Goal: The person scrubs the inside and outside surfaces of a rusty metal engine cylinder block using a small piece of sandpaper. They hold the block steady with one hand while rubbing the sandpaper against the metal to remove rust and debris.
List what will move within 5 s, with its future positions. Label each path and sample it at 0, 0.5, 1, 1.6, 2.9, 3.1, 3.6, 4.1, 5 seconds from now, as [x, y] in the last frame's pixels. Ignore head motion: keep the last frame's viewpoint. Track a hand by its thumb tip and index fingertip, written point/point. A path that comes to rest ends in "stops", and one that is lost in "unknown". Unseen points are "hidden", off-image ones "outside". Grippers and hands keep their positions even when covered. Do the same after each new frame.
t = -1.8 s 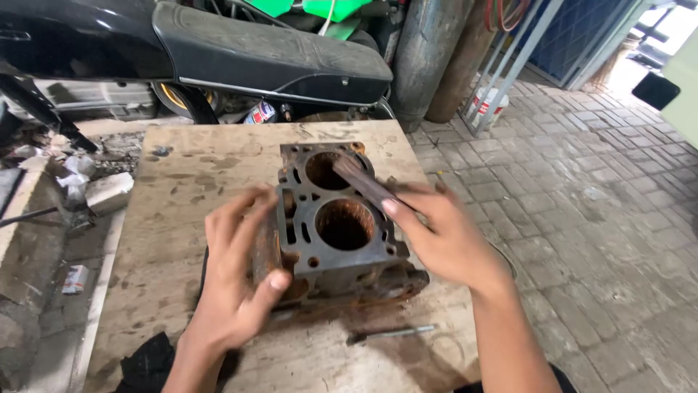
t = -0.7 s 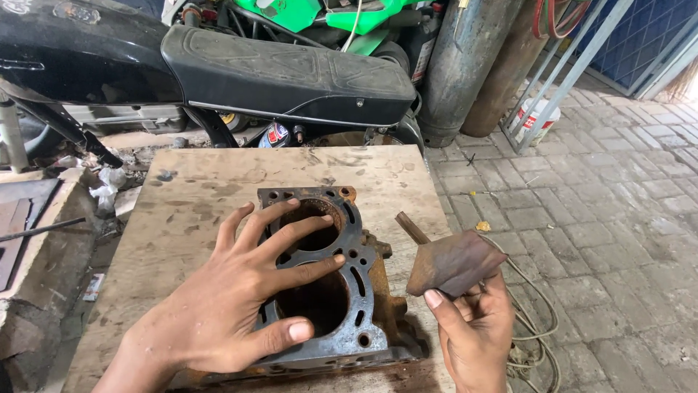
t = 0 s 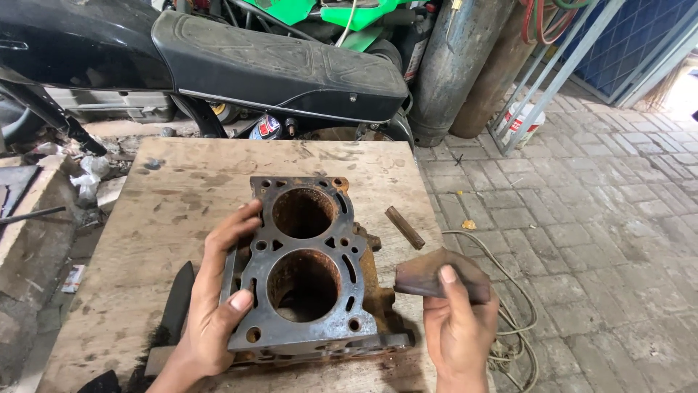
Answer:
dark folded sandpaper: [440, 276] [421, 276] [337, 283] [330, 295] [317, 309] [316, 240] [329, 241] [326, 265] [330, 242]
left hand: [244, 286]/[260, 224] [234, 296]/[231, 209] [228, 298]/[230, 208] [227, 299]/[228, 210] [227, 303]/[230, 221] [229, 305]/[232, 223] [235, 305]/[233, 226] [224, 305]/[230, 220] [226, 306]/[228, 219]
right hand: [447, 273]/[445, 258] [433, 277]/[432, 263] [333, 305]/[315, 278] [312, 320]/[308, 279] [307, 336]/[302, 293] [313, 246]/[350, 290] [328, 266]/[341, 280] [309, 277]/[341, 327] [314, 253]/[320, 230]

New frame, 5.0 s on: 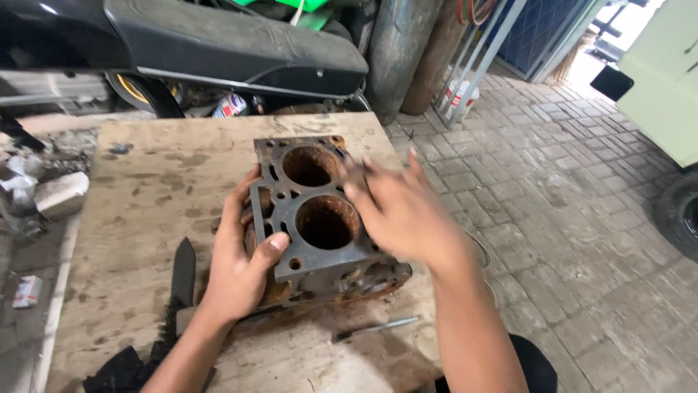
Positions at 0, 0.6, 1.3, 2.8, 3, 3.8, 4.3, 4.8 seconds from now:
dark folded sandpaper: [353, 177] [359, 170] [336, 173] [333, 178] [334, 172] [350, 203] [358, 200] [341, 174]
right hand: [346, 182]/[338, 172] [351, 176]/[351, 187] [327, 183]/[324, 179] [325, 190]/[359, 227] [323, 189]/[357, 228] [341, 227]/[340, 197] [343, 213]/[342, 205] [339, 180]/[368, 214]

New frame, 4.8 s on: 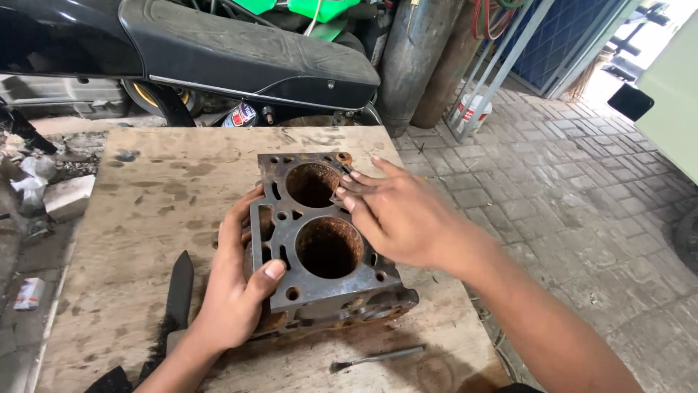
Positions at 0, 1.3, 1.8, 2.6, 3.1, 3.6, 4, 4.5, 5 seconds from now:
dark folded sandpaper: [342, 196] [361, 218] [361, 223] [352, 216] [343, 211] [369, 237] [372, 237] [354, 222] [351, 216]
right hand: [340, 204]/[371, 239] [366, 229]/[350, 221] [361, 234]/[354, 223] [380, 221]/[348, 221] [348, 218]/[334, 212] [371, 249]/[359, 249] [373, 249]/[362, 250] [359, 224]/[345, 222] [357, 228]/[341, 210]

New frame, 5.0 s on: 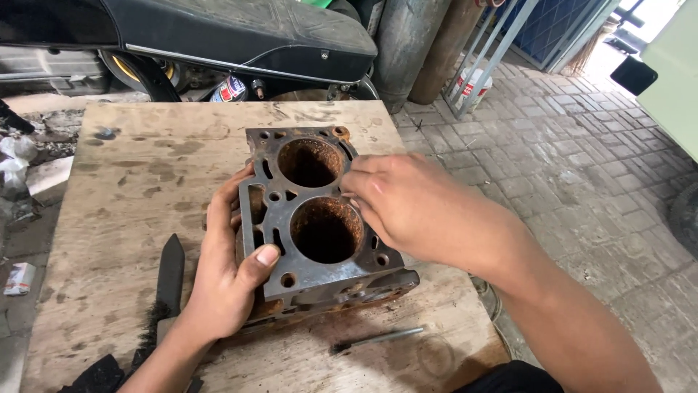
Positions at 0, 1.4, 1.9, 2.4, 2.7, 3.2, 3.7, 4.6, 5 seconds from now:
dark folded sandpaper: [349, 195] hidden [353, 201] [367, 204] [370, 218] hidden hidden hidden hidden
right hand: [356, 208]/[338, 189] [374, 199]/[333, 197] [359, 206]/[342, 202] [370, 208]/[350, 211] [377, 217]/[355, 216] [389, 213]/[352, 213] [377, 195]/[336, 195] [364, 203]/[334, 188] [363, 189]/[334, 195]

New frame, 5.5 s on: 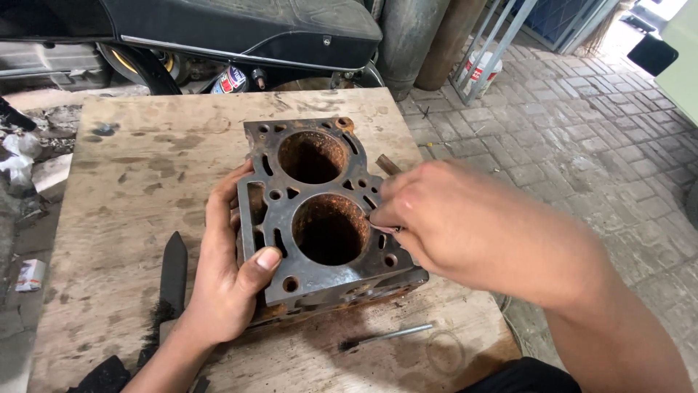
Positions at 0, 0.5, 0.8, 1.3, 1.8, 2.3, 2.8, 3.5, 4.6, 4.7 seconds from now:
dark folded sandpaper: [384, 227] [362, 210] [365, 205] [347, 199] [345, 201] [343, 203] [340, 205] [380, 215] [359, 154] [356, 160]
right hand: [391, 236]/[370, 236] [370, 205]/[375, 232] [354, 209]/[380, 235] [367, 191]/[346, 220] [331, 201]/[326, 207] [356, 201]/[348, 211] [340, 216]/[355, 231] [366, 326]/[354, 219] [370, 188]/[339, 157] [365, 201]/[333, 165]

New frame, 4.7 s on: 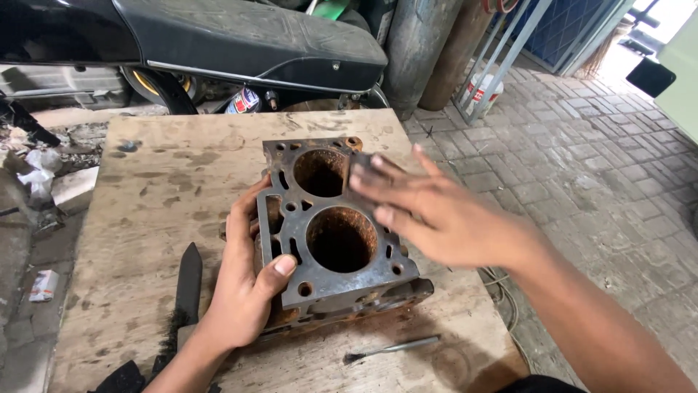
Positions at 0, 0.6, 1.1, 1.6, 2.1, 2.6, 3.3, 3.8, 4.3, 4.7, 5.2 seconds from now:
dark folded sandpaper: [365, 175] [363, 155] [359, 180] [377, 175] [370, 166] [369, 170] [426, 242] [440, 251] [440, 251] [440, 251] hidden
light brown folded sandpaper: [401, 186] [401, 186] [401, 186] [401, 186] [401, 186] [401, 186] [401, 186] [402, 190] [453, 154] [449, 154] [358, 221]
right hand: [374, 212]/[344, 179] [381, 176]/[361, 171] [374, 207]/[348, 194] [366, 213]/[360, 176] [358, 197]/[357, 166] [356, 191]/[360, 171] [417, 218]/[421, 229] [413, 198]/[408, 192] [462, 178]/[449, 158] [435, 184]/[437, 160] [378, 244]/[363, 217]

